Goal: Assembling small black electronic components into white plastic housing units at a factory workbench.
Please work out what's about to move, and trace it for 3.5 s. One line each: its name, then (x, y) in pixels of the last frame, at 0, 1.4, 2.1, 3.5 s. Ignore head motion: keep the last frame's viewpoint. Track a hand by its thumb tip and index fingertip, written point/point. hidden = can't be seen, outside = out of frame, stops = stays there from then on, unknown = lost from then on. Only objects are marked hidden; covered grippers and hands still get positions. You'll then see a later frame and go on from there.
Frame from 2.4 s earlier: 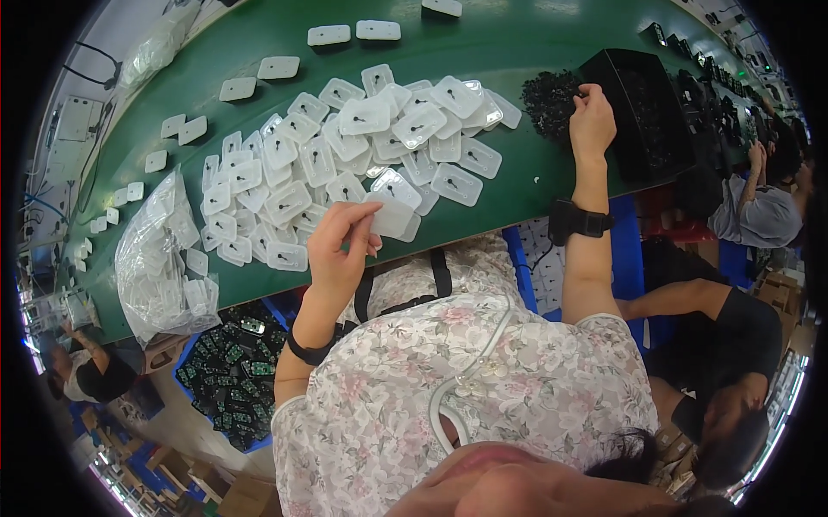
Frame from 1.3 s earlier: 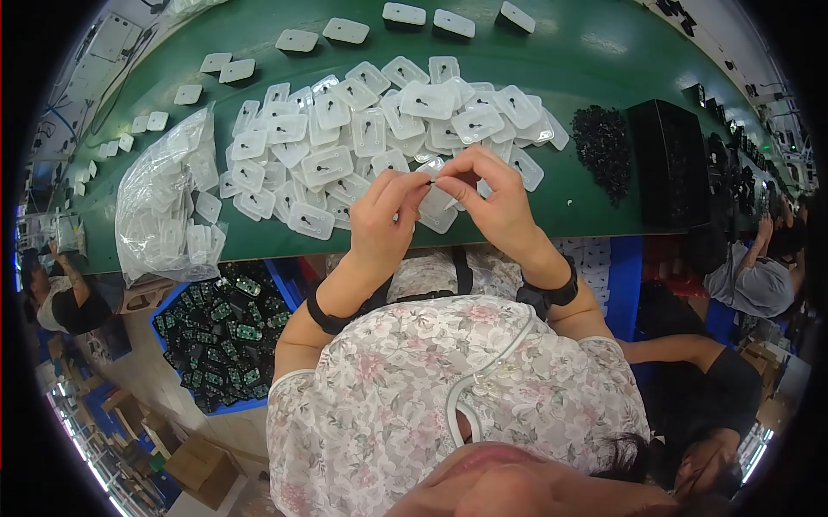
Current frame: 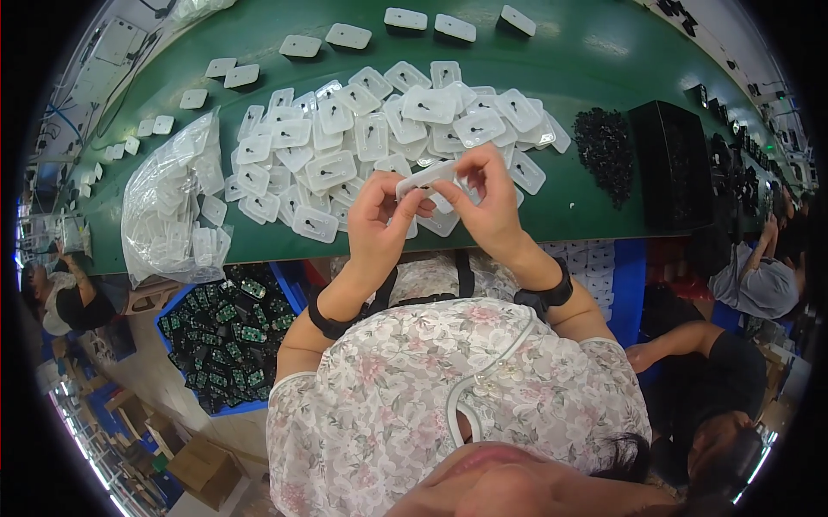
white plastic housing: (428, 178) (284, 138) stops
small black component: (426, 186) (279, 140) (285, 143) (285, 143)
left hand: (419, 194)/(417, 193) (270, 137)/(264, 134) (228, 206)/(214, 210) (318, 214)/(318, 199)
right hand: (438, 185)/(450, 166) (597, 125)/(603, 121) (619, 135)/(624, 142) (468, 171)/(467, 160)

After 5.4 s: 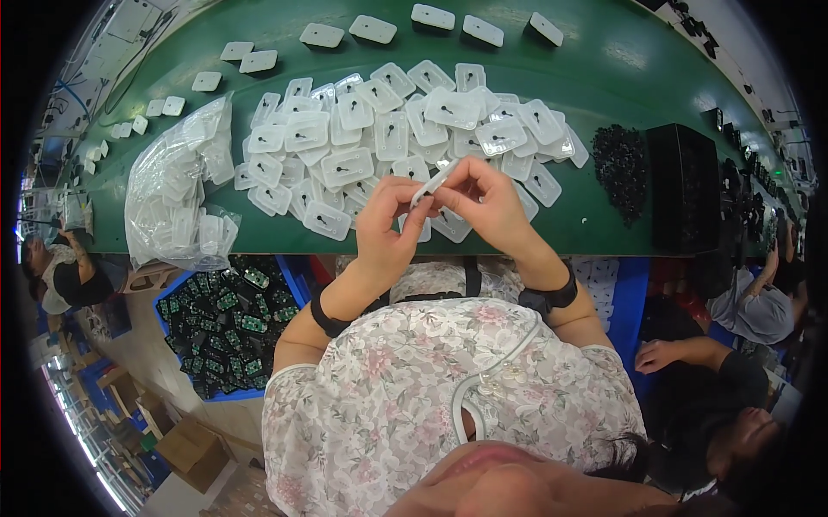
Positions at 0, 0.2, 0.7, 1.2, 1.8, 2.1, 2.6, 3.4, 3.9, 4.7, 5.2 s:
white plastic housing: (435, 184) (432, 185) (443, 200) (456, 205) (457, 208) (459, 213) (450, 189) (383, 120) (389, 111) stops
white plastic housing: hidden hidden hidden hidden hidden hidden hidden hidden hidden (215, 201) (402, 181)
small black component: (431, 194) (429, 193) (441, 200) (453, 207) (453, 210) (449, 214) (441, 187) (377, 117) (382, 109) stops
left hand: (426, 200)/(427, 192) (420, 199)/(421, 195) (428, 209)/(428, 207) (440, 206)/(441, 202) (442, 210)/(444, 207) (440, 216)/(446, 210) (412, 185)/(417, 186) (360, 125)/(352, 115) (216, 187)/(206, 184) (214, 208)/(203, 197) (407, 205)/(399, 173)
right hand: (437, 197)/(448, 190) (449, 186)/(465, 172) (443, 208)/(450, 193) (462, 213)/(454, 193) (460, 218)/(457, 200) (458, 222)/(458, 205) (450, 198)/(448, 175) (615, 156)/(620, 157) (636, 152)/(640, 155) (581, 131)/(587, 120) (435, 202)/(430, 185)

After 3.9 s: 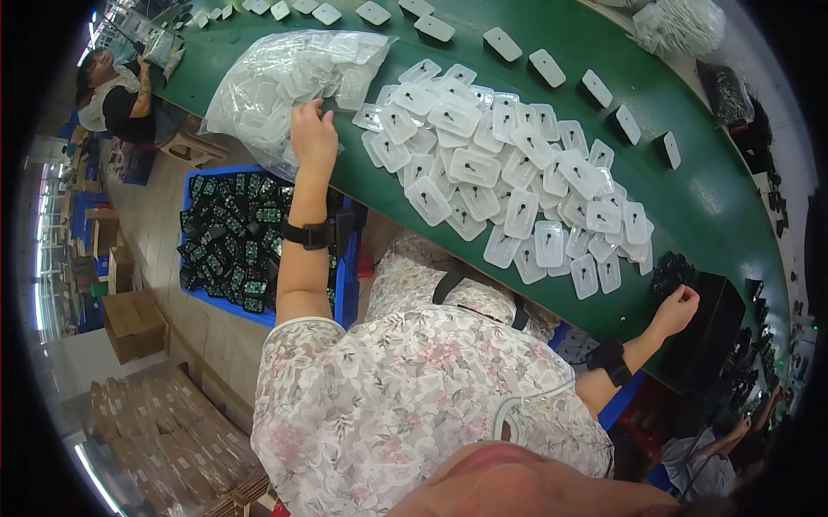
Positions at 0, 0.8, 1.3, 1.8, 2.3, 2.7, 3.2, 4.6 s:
white plastic housing: hidden (327, 120) (515, 207) (525, 216) (529, 216) (528, 212) (524, 217) (465, 119)
small black component: hidden hidden (529, 233) (537, 227) (533, 225) hidden hidden (460, 119)
left hand: (331, 108)/(323, 99) (323, 125)/(316, 108) (513, 229)/(521, 200) (525, 232)/(532, 226) (523, 218)/(533, 211) (520, 225)/(526, 218) (512, 217)/(513, 214) (445, 107)/(447, 96)
right hand: (683, 283)/(684, 287) (659, 245)/(667, 239) (540, 240)/(545, 225) (544, 239)/(551, 226) (545, 237)/(554, 235) (537, 229)/(540, 230) (535, 234)/(558, 223) (662, 280)/(670, 283)

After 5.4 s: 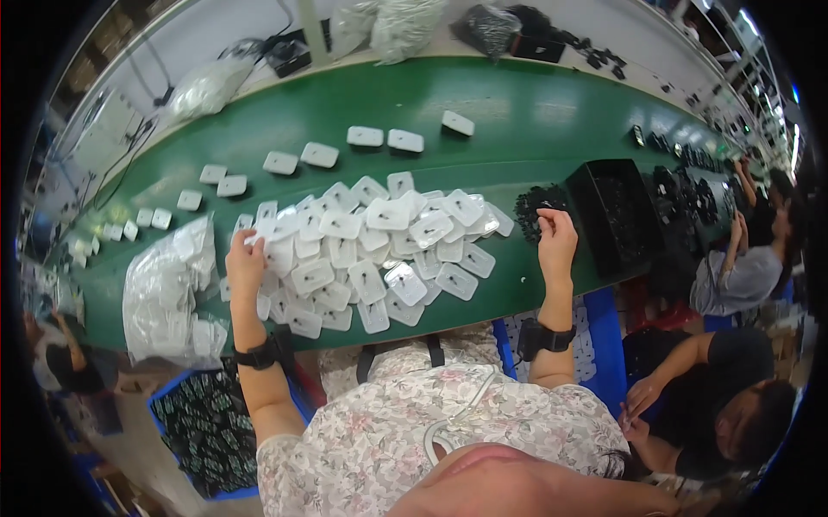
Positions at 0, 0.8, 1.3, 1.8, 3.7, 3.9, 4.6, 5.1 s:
white plastic housing: (276, 229) (280, 251) stops
white plastic housing: hidden hidden hidden (194, 302) (376, 270) (371, 269) (375, 284) (364, 295)
small black component: hidden (492, 219) (483, 224) (467, 223) (373, 281) (369, 280) (373, 291) (360, 299)
left hand: (260, 240)/(254, 234) (205, 281)/(201, 275) (205, 285)/(205, 287) (201, 309)/(200, 310) (372, 288)/(370, 285) (370, 287)/(368, 284) (370, 296)/(369, 296) (335, 300)/(342, 287)
right hand: (543, 216)/(544, 212) (495, 216)/(499, 218) (485, 218)/(489, 221) (468, 220)/(473, 222) (381, 285)/(384, 279) (381, 285)/(386, 280) (383, 288)/(391, 271) (388, 298)/(385, 279)

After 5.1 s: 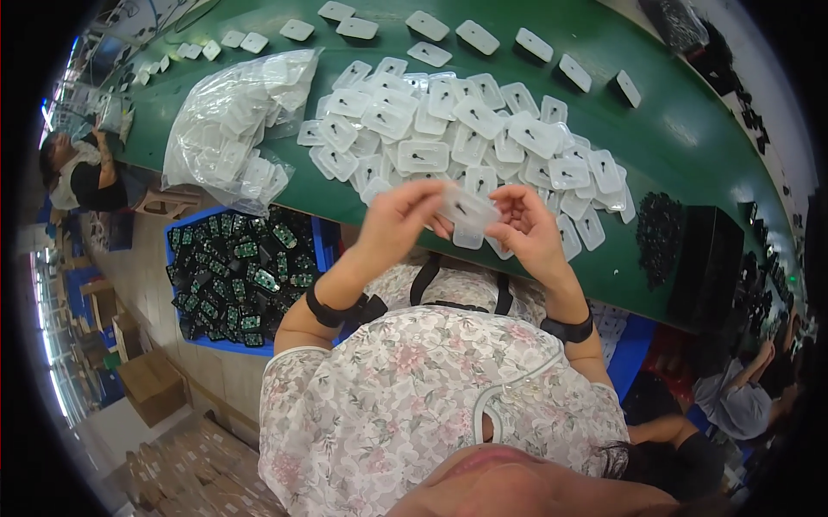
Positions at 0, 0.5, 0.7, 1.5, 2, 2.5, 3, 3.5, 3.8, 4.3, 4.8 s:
white plastic housing: (468, 207) (312, 154) (326, 158) hidden hidden hidden hidden hidden hidden hidden hidden
small black component: (462, 209) (307, 155) (321, 159) hidden hidden hidden hidden hidden hidden hidden hidden
left hand: (434, 198)/(447, 187) (288, 146)/(294, 141) (303, 155)/(310, 148) (495, 207)/(515, 199) (643, 505)/(655, 478) (667, 482)/(659, 471) (598, 476)/(620, 479) (538, 263)/(569, 281) (416, 72)/(433, 71) (414, 63)/(450, 52) (434, 59)/(474, 45)
right hand: (491, 222)/(497, 200) (520, 207)/(517, 201) (515, 208)/(513, 204) (611, 241)/(608, 242) (624, 244)/(628, 251) (631, 196)/(638, 191) (653, 224)/(659, 215) (645, 226)/(650, 220) (644, 211)/(648, 205) (659, 244)/(663, 240) (660, 251)/(664, 247)

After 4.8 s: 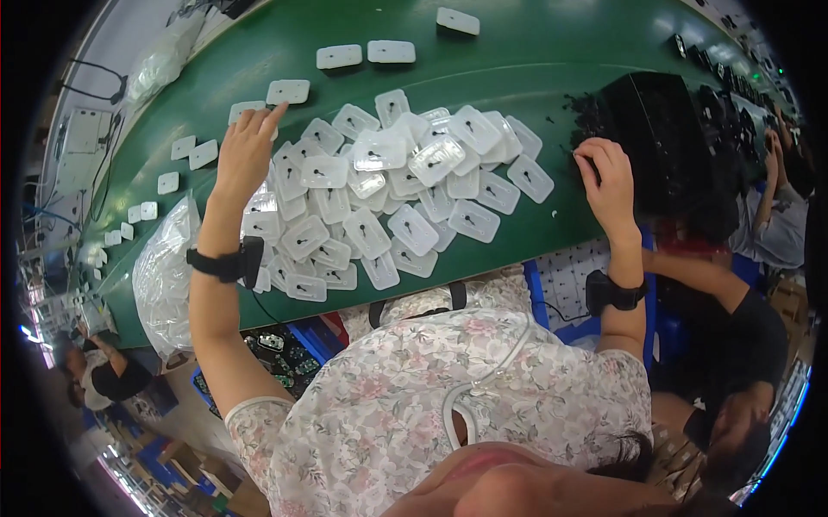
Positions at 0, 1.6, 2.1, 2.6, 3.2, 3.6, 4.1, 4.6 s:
clear plastic bag of white housings: (166, 278) (178, 299) (181, 283) (179, 288) (178, 292) (179, 289) stops
left hand: (268, 140)/(287, 105) (214, 305)/(207, 296) (185, 308)/(177, 305) (189, 263)/(165, 266) (207, 280)/(180, 275) (245, 275)/(224, 276) (233, 258)/(214, 260) (187, 277)/(186, 277)
right hand: (583, 159)/(585, 152) (572, 125)/(575, 122) (575, 111)/(575, 106) (555, 117)/(554, 111) (551, 122)/(555, 119) (545, 130)/(548, 128) (523, 157)/(527, 155) (505, 187)/(508, 184)

